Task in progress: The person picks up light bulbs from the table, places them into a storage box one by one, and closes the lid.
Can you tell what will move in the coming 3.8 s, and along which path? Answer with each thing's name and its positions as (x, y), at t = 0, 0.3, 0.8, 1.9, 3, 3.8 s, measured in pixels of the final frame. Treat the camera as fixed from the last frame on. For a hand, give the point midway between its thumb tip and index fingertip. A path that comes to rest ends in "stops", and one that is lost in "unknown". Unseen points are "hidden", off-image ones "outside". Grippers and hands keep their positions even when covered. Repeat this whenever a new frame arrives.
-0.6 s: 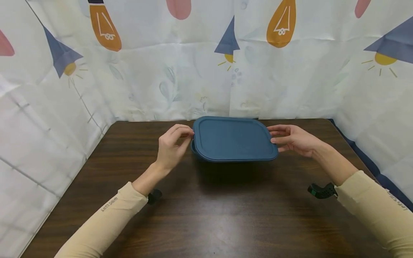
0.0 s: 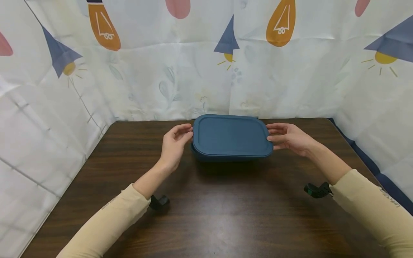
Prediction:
right hand: (264, 132) (261, 132) (258, 130) (253, 131) stops

